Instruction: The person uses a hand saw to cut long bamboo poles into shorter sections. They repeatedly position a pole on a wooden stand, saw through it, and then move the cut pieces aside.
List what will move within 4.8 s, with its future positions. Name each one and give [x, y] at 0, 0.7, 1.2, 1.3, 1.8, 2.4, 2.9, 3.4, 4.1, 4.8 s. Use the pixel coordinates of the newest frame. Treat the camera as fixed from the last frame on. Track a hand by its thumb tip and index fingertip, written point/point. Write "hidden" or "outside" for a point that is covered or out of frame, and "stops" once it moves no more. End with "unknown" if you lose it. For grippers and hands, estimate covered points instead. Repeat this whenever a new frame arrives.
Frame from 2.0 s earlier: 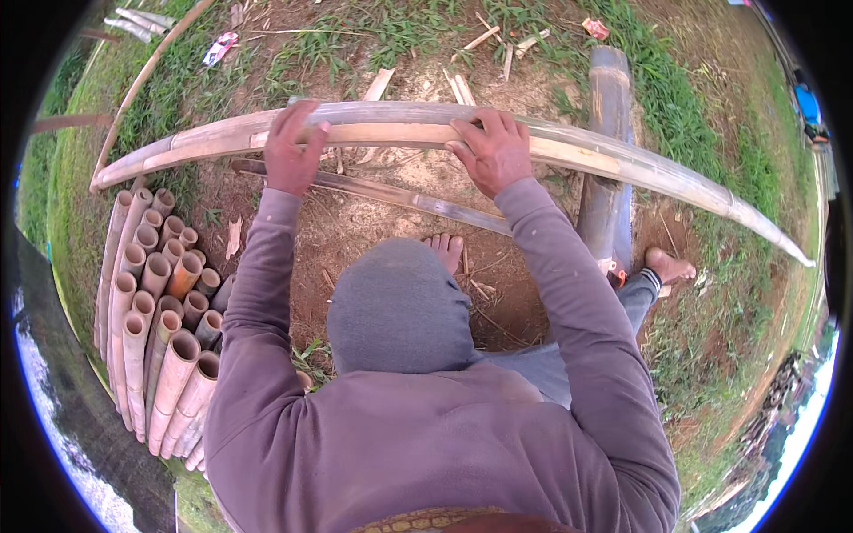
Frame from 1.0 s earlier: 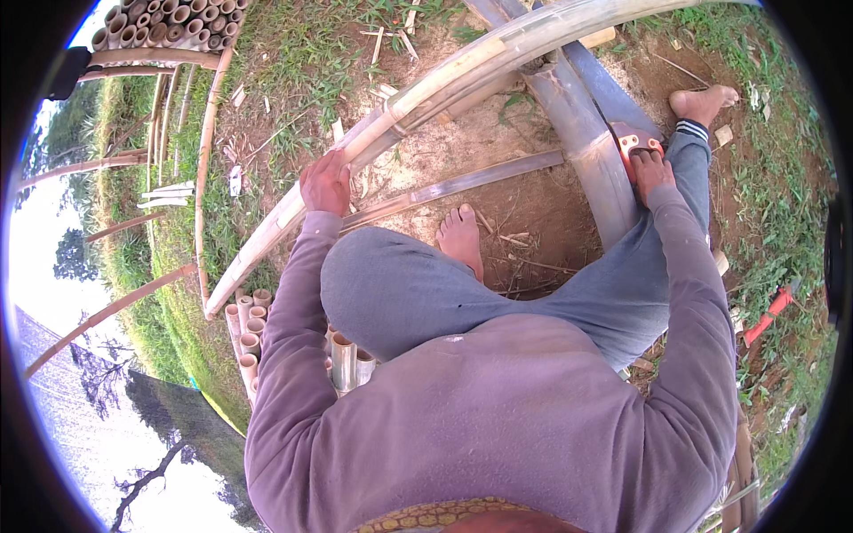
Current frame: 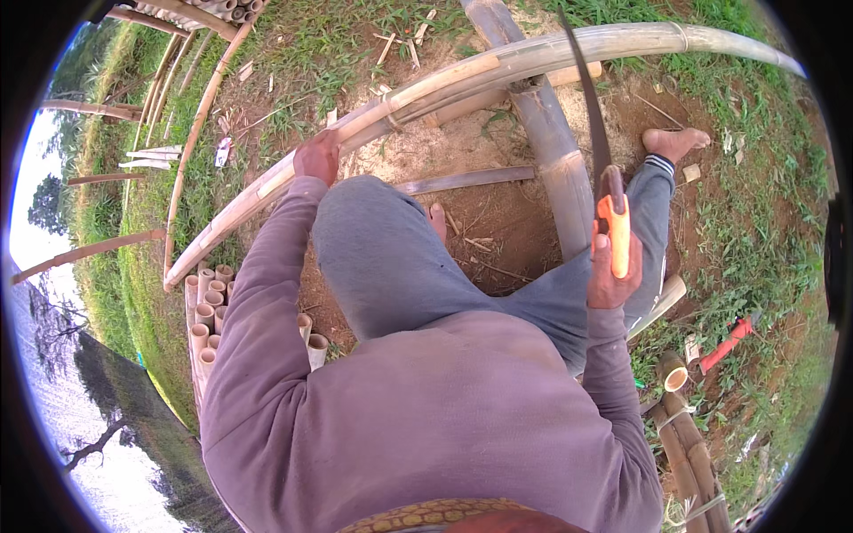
long bamboo pole: [460, 73] [463, 77] [466, 76] [464, 74] [498, 67] [484, 74] [477, 77] [474, 77] [478, 75] [457, 57]
hand saw with orange handle: [606, 167] [532, 115] [527, 96] [521, 90] [521, 89] [532, 134] [523, 102] [516, 85] [506, 61] [505, 49]
thin split bamboo strip: [349, 129] [345, 128] [349, 130] [346, 140] [382, 172] stops
left hand: [335, 145]/[333, 130] [339, 144]/[337, 129] [339, 148]/[336, 131] [342, 161]/[337, 141] [409, 134]/[404, 95] [451, 110]/[441, 77] [452, 108]/[444, 75] [452, 108]/[444, 76] [447, 107]/[446, 69] [437, 89]/[437, 50]
right hand: [600, 234]/[612, 222] [551, 163]/[557, 159] [542, 146]/[549, 146] [531, 132]/[540, 130] [527, 134]/[545, 111] [556, 193]/[571, 170] [552, 157]/[565, 136] [547, 134]/[559, 117] [526, 104]/[540, 82] [531, 92]/[544, 75]

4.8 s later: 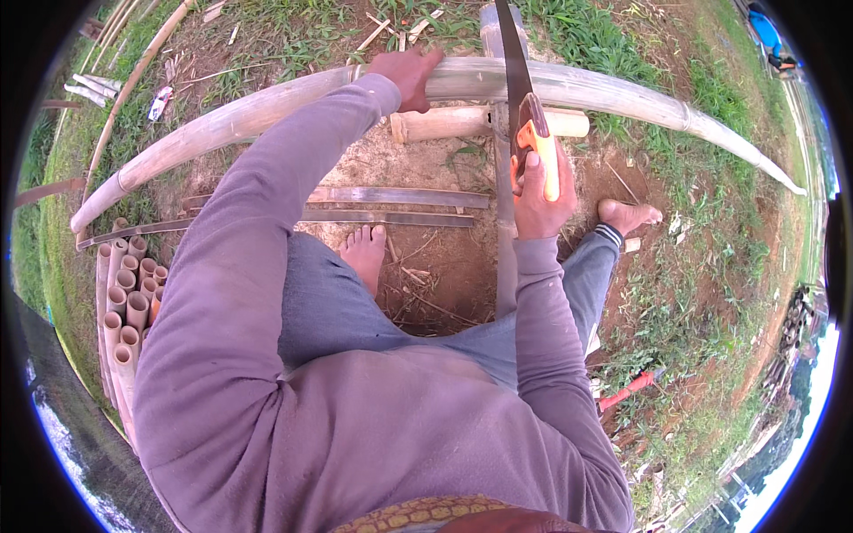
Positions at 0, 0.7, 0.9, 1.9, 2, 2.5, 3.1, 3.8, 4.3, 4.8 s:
long bamboo pole: [456, 79] [472, 127] [469, 122] [451, 69] [458, 61] [458, 59] [498, 84] [502, 73] [499, 69] [496, 67]
hand saw with orange handle: [525, 107] [534, 162] [529, 149] [510, 93] [520, 84] [518, 95] [565, 118] [569, 140] [570, 147] [570, 157]
left hand: [421, 107]/[437, 63] [448, 159]/[452, 114] [446, 156]/[449, 111] [424, 89]/[434, 46] [430, 86]/[439, 46] [431, 80]/[438, 46] [473, 105]/[482, 71] [473, 93]/[478, 54] stops
right hand: [531, 161]/[548, 144] [535, 219]/[554, 197] [542, 207]/[556, 187] [530, 140]/[538, 126] [530, 134]/[541, 120] [529, 153]/[545, 138] [574, 171]/[581, 157] [575, 195]/[589, 179] stops

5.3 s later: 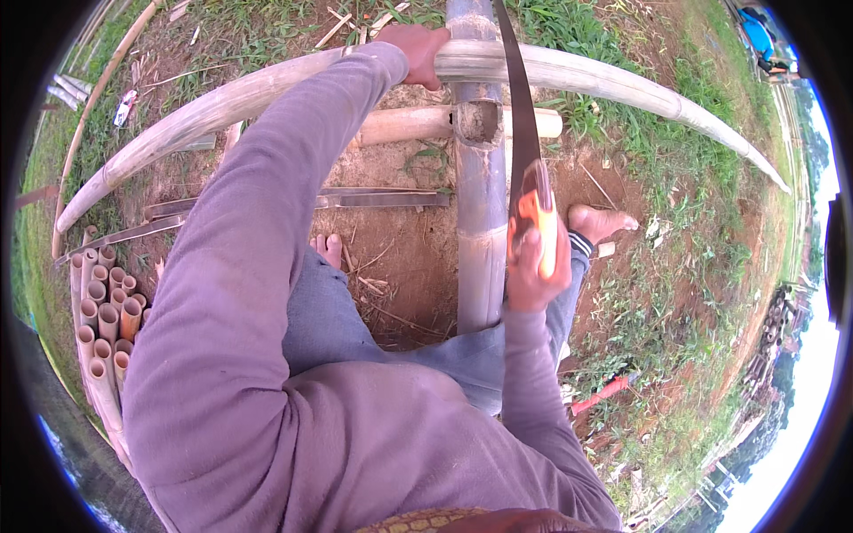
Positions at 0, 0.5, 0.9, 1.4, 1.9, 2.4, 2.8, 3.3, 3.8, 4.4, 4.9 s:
long bamboo pole: [456, 60] [462, 57] [455, 57] [455, 55] [458, 55] [452, 54] [454, 53] [454, 53] [449, 51] [462, 60] [418, 66]
hand saw with orange handle: [530, 164] [528, 78] [530, 129] [527, 93] [526, 75] [518, 59] [519, 71] [515, 58] [509, 65] [530, 85] [486, 79]
left hand: [431, 84]/[434, 47] [432, 84]/[441, 45] [429, 84]/[440, 46] [433, 84]/[444, 41] [432, 81]/[443, 44] [430, 81]/[443, 40] [429, 80]/[443, 42] [430, 82]/[444, 42] [430, 78]/[441, 40] [432, 87]/[441, 44] [361, 98]/[371, 50]
right hand: [533, 223]/[545, 204] [535, 138]/[548, 125] [535, 178]/[548, 161] [537, 147]/[546, 135] [533, 139]/[546, 126] [526, 113]/[539, 101] [528, 126]/[540, 115] [525, 118]/[540, 104] [517, 108]/[533, 95] [536, 137]/[546, 119] [491, 127]/[507, 107]

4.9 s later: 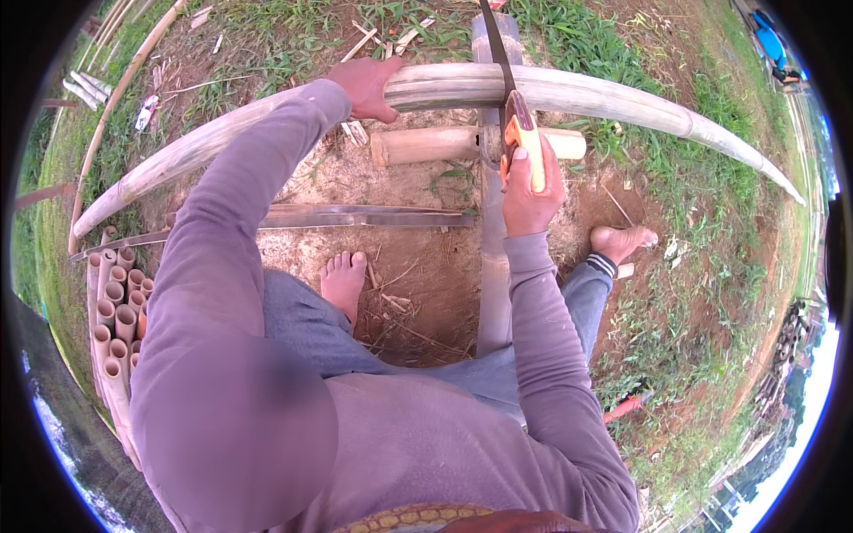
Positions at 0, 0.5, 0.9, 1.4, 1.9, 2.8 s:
long bamboo pole: [446, 85] [453, 85] [452, 81] [470, 81] [468, 75] [467, 65]
hand saw with orange handle: [514, 100] [527, 140] [532, 178] [536, 105] [532, 102] [527, 111]
left hand: [390, 117]/[399, 68] [395, 121]/[405, 74] [398, 113]/[409, 65] [415, 105]/[423, 60] [415, 106]/[421, 61] [420, 96]/[428, 50]
right hand: [520, 153]/[536, 132] [532, 186]/[547, 168] [541, 221]/[559, 200] [545, 157]/[559, 140] [540, 165]/[556, 148] [500, 240]/[553, 211]

